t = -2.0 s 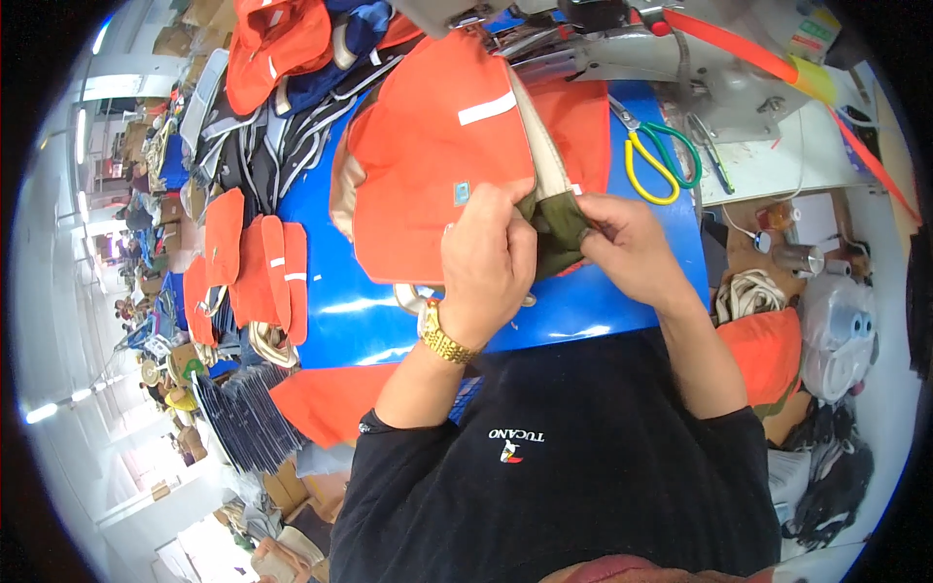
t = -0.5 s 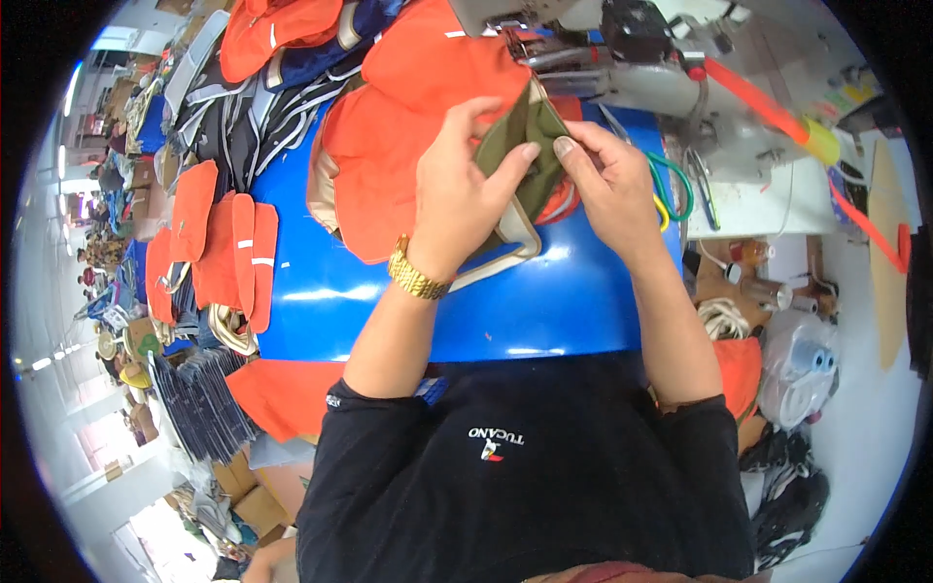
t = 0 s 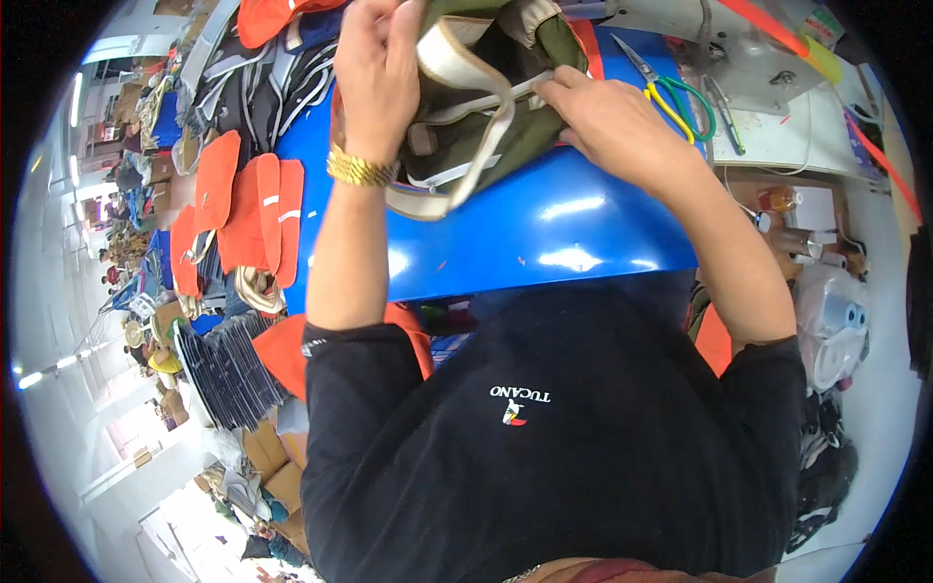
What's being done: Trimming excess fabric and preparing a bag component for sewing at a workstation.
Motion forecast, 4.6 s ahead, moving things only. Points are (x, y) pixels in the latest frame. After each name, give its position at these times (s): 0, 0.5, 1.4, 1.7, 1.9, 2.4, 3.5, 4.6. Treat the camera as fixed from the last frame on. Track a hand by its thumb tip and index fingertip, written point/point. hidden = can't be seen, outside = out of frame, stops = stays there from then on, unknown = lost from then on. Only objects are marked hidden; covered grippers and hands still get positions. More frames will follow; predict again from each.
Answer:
orange bag with olive-green fabric: (466, 90) (486, 91) (481, 80) (501, 85) (503, 97) (494, 88) (493, 86) (487, 81)
left hand: (418, 7)/(407, 13) (471, 54)/(462, 55) (545, 103)/(513, 76) (513, 78)/(521, 59) (523, 72)/(527, 41) (520, 67)/(521, 29) (522, 34)/(530, 8) (519, 38)/(531, 7)
right hand: (567, 111)/(546, 87) (540, 274)/(538, 269) (530, 156)/(535, 134) (564, 186)/(570, 186) (592, 192)/(588, 176) (551, 65)/(553, 34) (548, 39)/(523, 13) (551, 64)/(538, 70)

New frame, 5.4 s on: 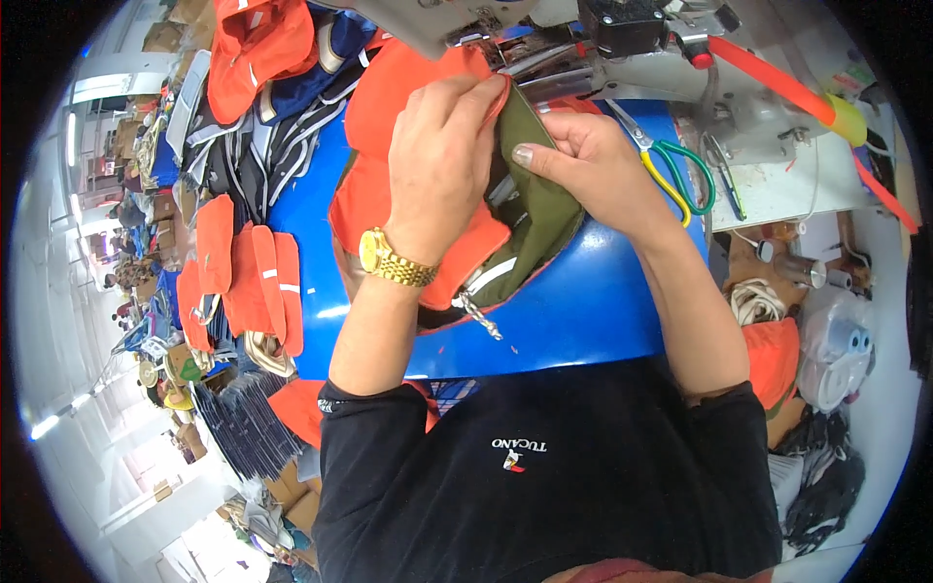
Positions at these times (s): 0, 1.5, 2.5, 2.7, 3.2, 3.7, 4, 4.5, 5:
orange bag with olive-green fabric: (455, 182) (436, 181) (475, 194) (462, 193) (453, 210) (454, 217) (469, 224) (471, 223) (462, 195)
left hand: (482, 117)/(501, 82) (496, 170)/(502, 131) (579, 137)/(557, 119) (568, 194)/(547, 172) (557, 237)/(527, 230) (540, 295)/(550, 274) (554, 327)/(566, 302) (570, 332)/(583, 308) (572, 256)/(583, 230)
right hand: (519, 151)/(500, 150) (512, 141)/(486, 130) (609, 135)/(591, 116) (600, 143)/(584, 119) (616, 262)/(591, 216) (575, 298)/(561, 289) (589, 323)/(565, 318) (590, 337)/(566, 338) (591, 283)/(565, 278)

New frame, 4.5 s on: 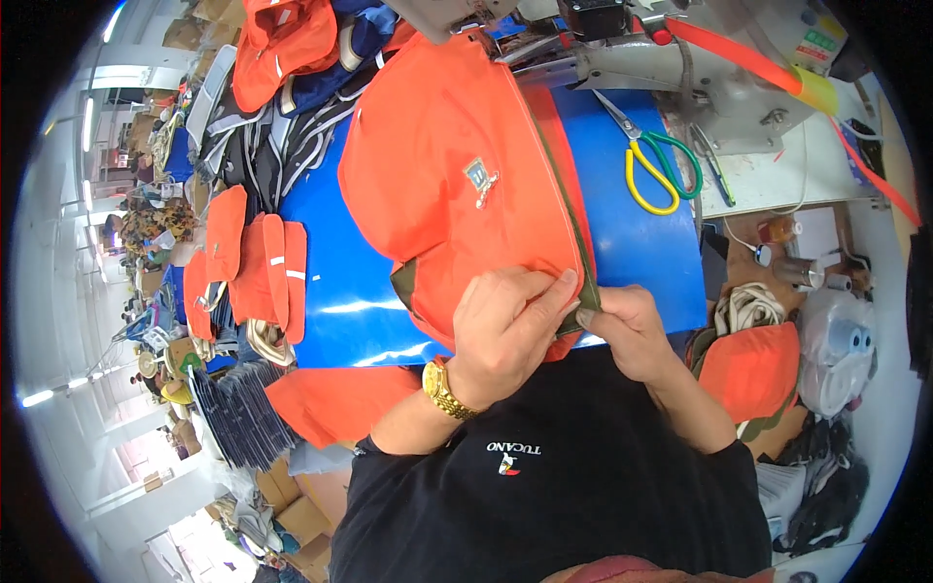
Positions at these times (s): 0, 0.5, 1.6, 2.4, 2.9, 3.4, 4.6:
orange bag with olive-green fabric: (469, 197) (463, 172) (425, 136) (457, 170) (451, 174) (444, 169) (446, 164)
left hand: (562, 302)/(572, 272) (562, 227)/(570, 198) (550, 175)/(516, 132) (579, 240)/(561, 213) (466, 118)/(487, 86) (493, 93)/(504, 74) (513, 140)/(523, 111)
right hand: (583, 311)/(559, 312) (582, 257)/(557, 253) (566, 129)/(540, 121) (559, 197)/(550, 187) (544, 190)/(556, 200) (539, 148)/(542, 155) (538, 112)/(526, 99)

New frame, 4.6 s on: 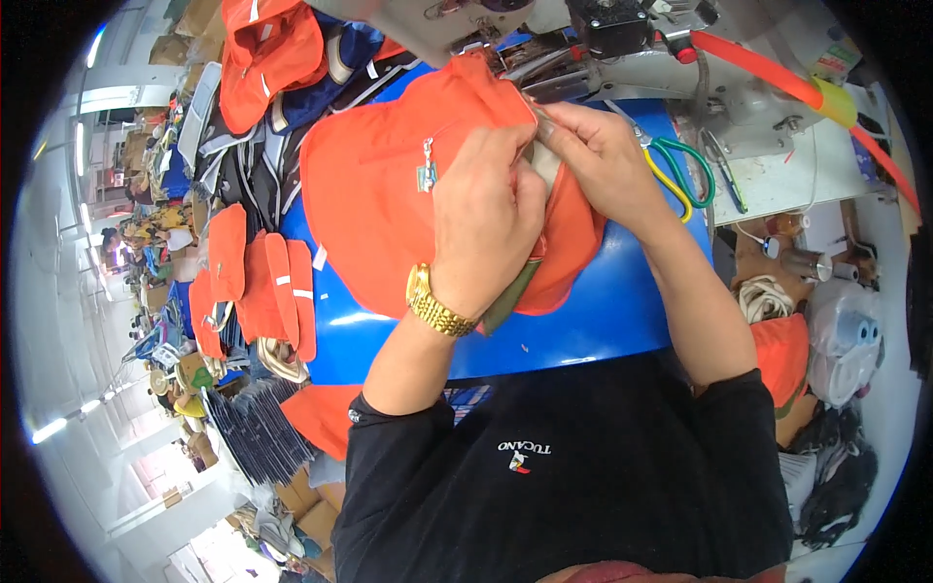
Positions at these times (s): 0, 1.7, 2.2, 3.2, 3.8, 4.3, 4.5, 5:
orange bag with olive-green fabric: (449, 189) (428, 183) (436, 191) (449, 197) (435, 183) (422, 164) (419, 162) (451, 181)
left hand: (518, 161)/(528, 129) (502, 121)/(502, 91) (440, 248)/(437, 232) (529, 286)/(548, 259) (528, 227)/(544, 195) (501, 159)/(517, 128) (498, 133)/(512, 105) (455, 159)/(465, 126)
right hand: (543, 128)/(529, 112) (543, 147)/(539, 136) (530, 238)/(573, 226) (566, 288)/(577, 283) (556, 231)/(551, 227) (533, 155)/(521, 148) (528, 131)/(523, 131) (584, 205)/(585, 200)

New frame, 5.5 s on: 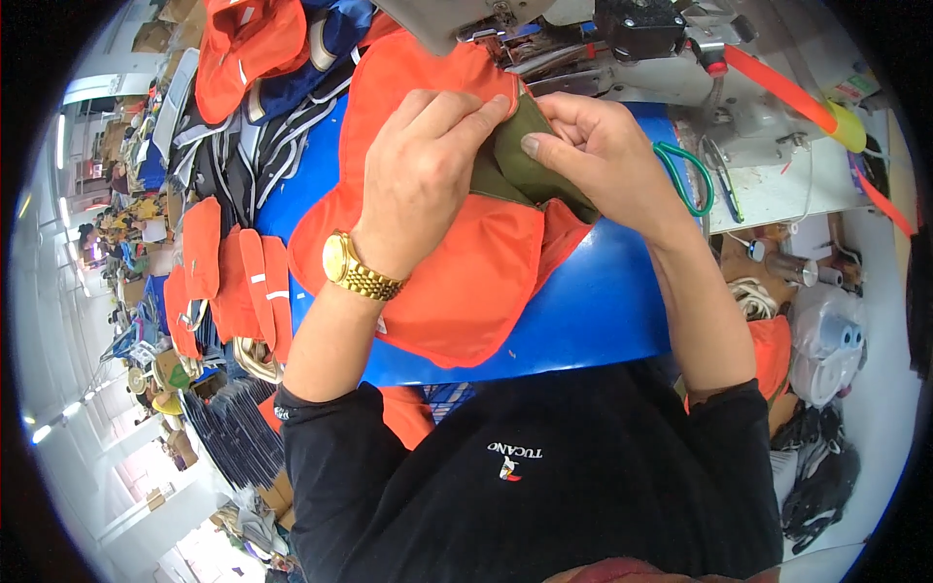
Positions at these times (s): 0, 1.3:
left hand: (473, 130)/(505, 101) (543, 169)/(503, 126)
right hand: (528, 142)/(516, 127) (529, 142)/(536, 140)

